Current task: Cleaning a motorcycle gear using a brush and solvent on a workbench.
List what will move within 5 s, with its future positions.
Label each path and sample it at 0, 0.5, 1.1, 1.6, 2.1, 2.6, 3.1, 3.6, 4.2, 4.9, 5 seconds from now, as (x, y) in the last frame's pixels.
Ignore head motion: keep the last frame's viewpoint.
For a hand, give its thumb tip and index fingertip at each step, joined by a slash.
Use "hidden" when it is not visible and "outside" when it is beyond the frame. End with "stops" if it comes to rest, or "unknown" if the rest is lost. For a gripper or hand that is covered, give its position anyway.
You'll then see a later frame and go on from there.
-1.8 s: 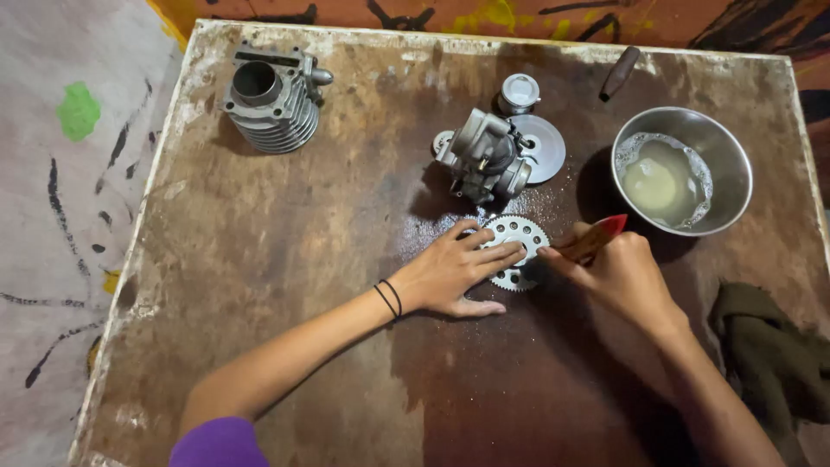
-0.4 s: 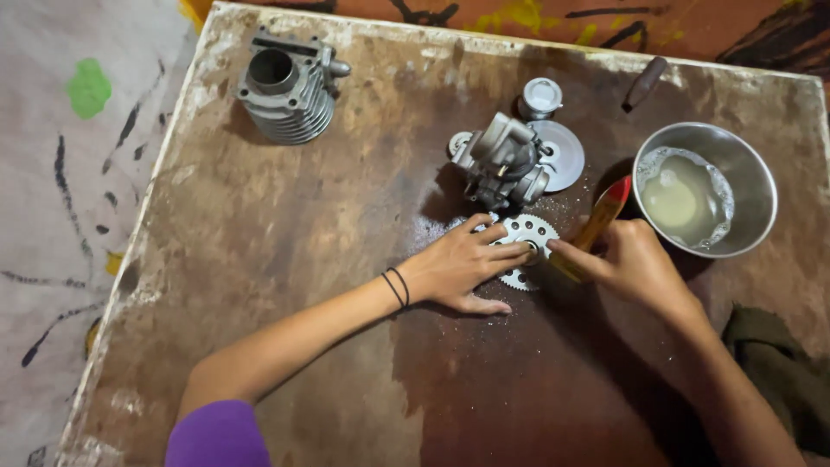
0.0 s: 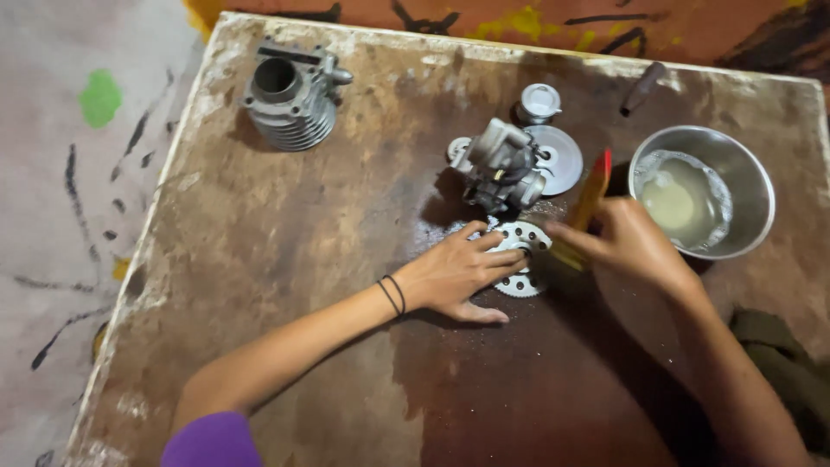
paintbrush with red-tipped yellow handle: (584, 214) (580, 184) (569, 206) (566, 237) (594, 216) (588, 235) (594, 227) (584, 231) (576, 204) (556, 205) (561, 207)
left hand: (505, 322)/(519, 265) (512, 317)/(517, 251) (510, 320)/(504, 257) (511, 321)/(509, 253) (515, 322)/(516, 255) (519, 323)/(518, 254) (525, 325)/(520, 258) (528, 317)/(523, 247) (524, 329)/(518, 261) stops
right hand: (551, 233)/(569, 234) (549, 194)/(559, 191) (540, 222)/(545, 217) (538, 258)/(541, 225) (566, 222)/(573, 222) (554, 253)/(559, 246) (558, 231)/(572, 231) (561, 251)/(580, 246) (544, 211)/(554, 208) (528, 212)/(554, 210) (534, 216)/(557, 215)

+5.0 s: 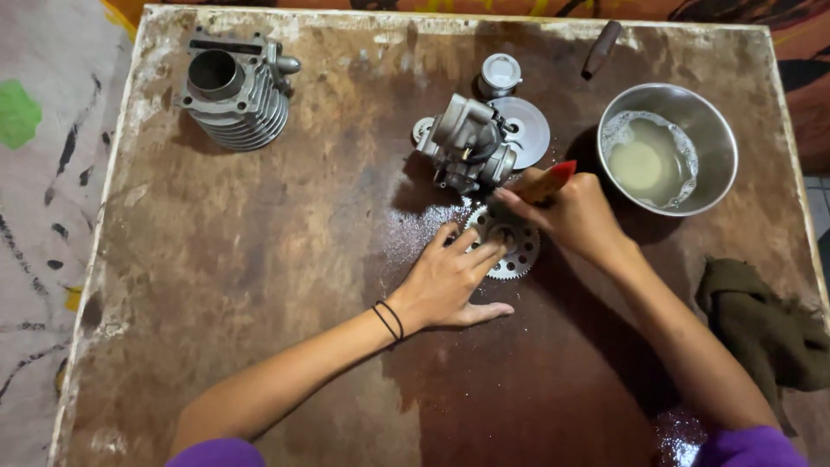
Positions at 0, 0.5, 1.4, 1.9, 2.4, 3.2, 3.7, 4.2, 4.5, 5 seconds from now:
paintbrush with red-tipped yellow handle: (534, 192) (722, 94) (680, 116) hidden hidden (552, 198) (534, 215) (569, 206) (560, 230) (561, 209)
left hand: (510, 314)/(497, 247) (510, 310)/(503, 236) (518, 308)/(514, 239) (518, 305)/(512, 237) (516, 304)/(510, 237) (498, 280)/(472, 224) (497, 279)/(470, 225) (498, 288)/(498, 239) (510, 300)/(496, 245) (502, 298)/(488, 249)
right hand: (508, 204)/(531, 200) (677, 97)/(690, 92) (657, 106)/(659, 111) unknown

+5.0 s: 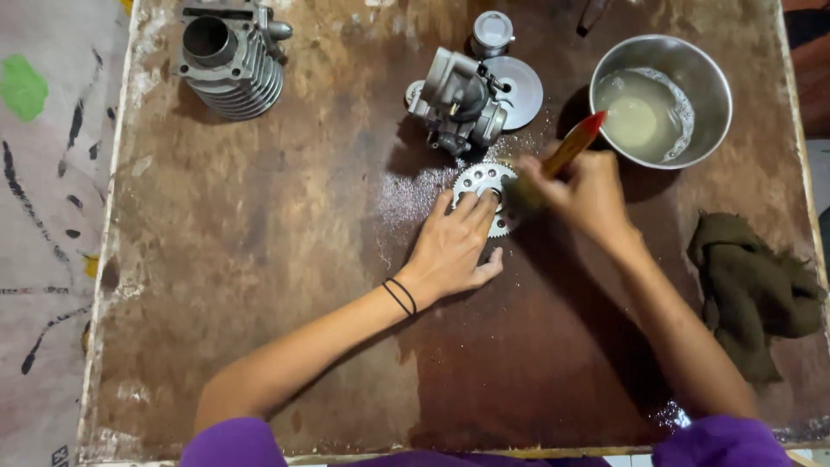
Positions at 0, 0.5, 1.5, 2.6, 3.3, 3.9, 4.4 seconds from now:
paintbrush with red-tipped yellow handle: (558, 160) (547, 193) (524, 175) (558, 194) (523, 235) (551, 202) (547, 219)
silver toothed gear with holes: (490, 200) (490, 198) (485, 207) (487, 210) (486, 216) stops
left hand: (498, 253)/(484, 204) (489, 246)/(486, 203) (483, 251)/(460, 170) (462, 228)/(476, 214) (483, 261)/(471, 174) stops
right hand: (525, 170)/(538, 177) (521, 200)/(529, 193) (511, 173)/(522, 176) (531, 207)/(531, 191) (505, 239)/(501, 227) (522, 220)/(521, 207) (525, 227)/(523, 215)

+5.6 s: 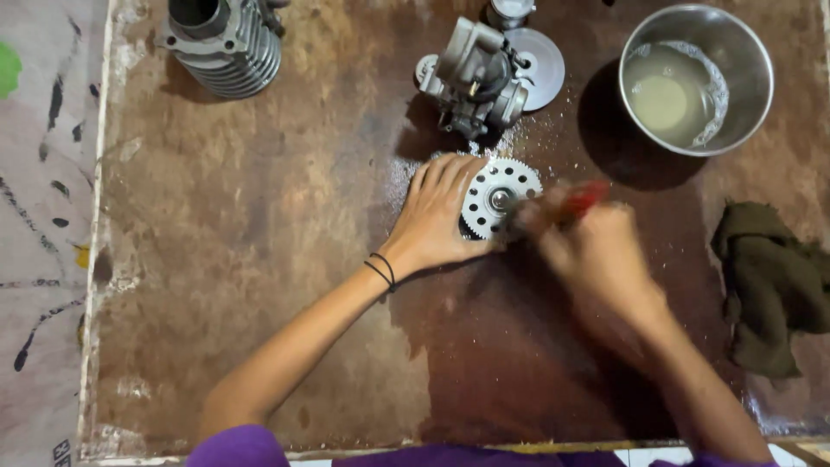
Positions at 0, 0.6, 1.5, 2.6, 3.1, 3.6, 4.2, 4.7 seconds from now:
paintbrush with red-tipped yellow handle: (555, 211) (508, 174) (794, 38) hidden (707, 145) (516, 175) (555, 215) (564, 221)
left hand: (499, 248)/(481, 156) (496, 251)/(479, 147) (513, 272)/(517, 200) (525, 278)/(537, 202) (471, 275)/(472, 241) (476, 286)/(476, 242) (475, 289)/(488, 244) (480, 293)/(486, 238)
right hand: (525, 227)/(520, 212) (501, 183)/(504, 160) (768, 47)/(765, 34) (762, 57)/(771, 34) (633, 151)/(633, 134) (497, 182)/(503, 173) (533, 224)/(528, 208) (547, 222)/(543, 206)

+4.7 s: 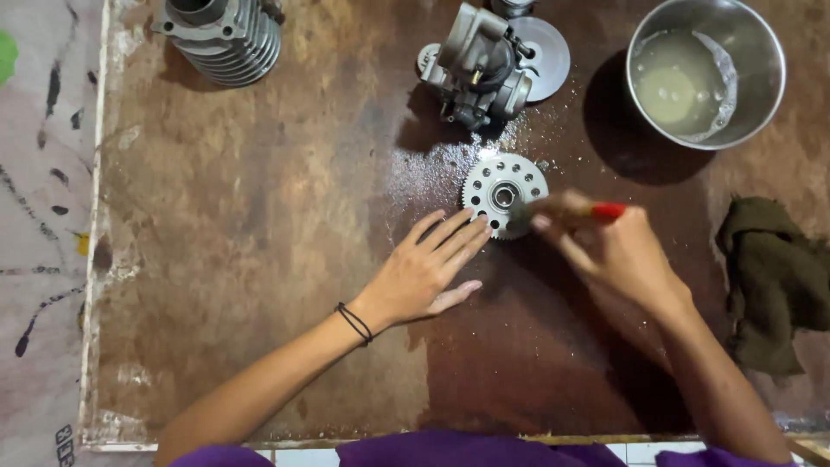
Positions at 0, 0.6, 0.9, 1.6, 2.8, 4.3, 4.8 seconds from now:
paintbrush with red-tipped yellow handle: (568, 214) (589, 195) (603, 176) (551, 244) (581, 178) (571, 155) (563, 190)
left hand: (479, 287)/(485, 230) (479, 288)/(487, 227) (480, 290)/(491, 230) (499, 265)/(507, 209) (487, 257)/(501, 201) (485, 259)/(498, 204) (488, 256)/(501, 198)
right hand: (549, 215)/(546, 198) (555, 222)/(548, 204) (567, 206)/(564, 190) (539, 242)/(534, 224) (550, 216)/(545, 203) (538, 180)/(541, 165) (535, 201)/(537, 184)

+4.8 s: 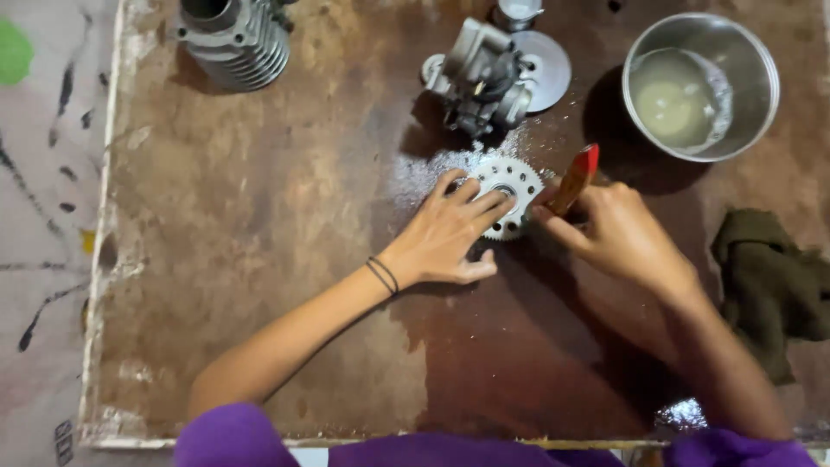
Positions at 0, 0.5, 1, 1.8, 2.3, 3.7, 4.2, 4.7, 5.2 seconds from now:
paintbrush with red-tipped yellow handle: (565, 192) (572, 152) (554, 163) (531, 151) (554, 158) (565, 239) (568, 218) (565, 204) (569, 211)
left hand: (491, 256)/(506, 199) (495, 257)/(496, 212) (491, 256)/(487, 213) (492, 255)/(501, 208) (489, 256)/(489, 216) (492, 254)/(518, 201) (490, 251)/(517, 193) stops
right hand: (538, 202)/(540, 186) (546, 172)/(551, 163) (532, 187)/(545, 182) (515, 166)/(513, 150) (537, 171)/(539, 155) (541, 237)/(541, 223) (538, 224)/(541, 212) (530, 224)/(531, 210) (543, 204)/(548, 198)

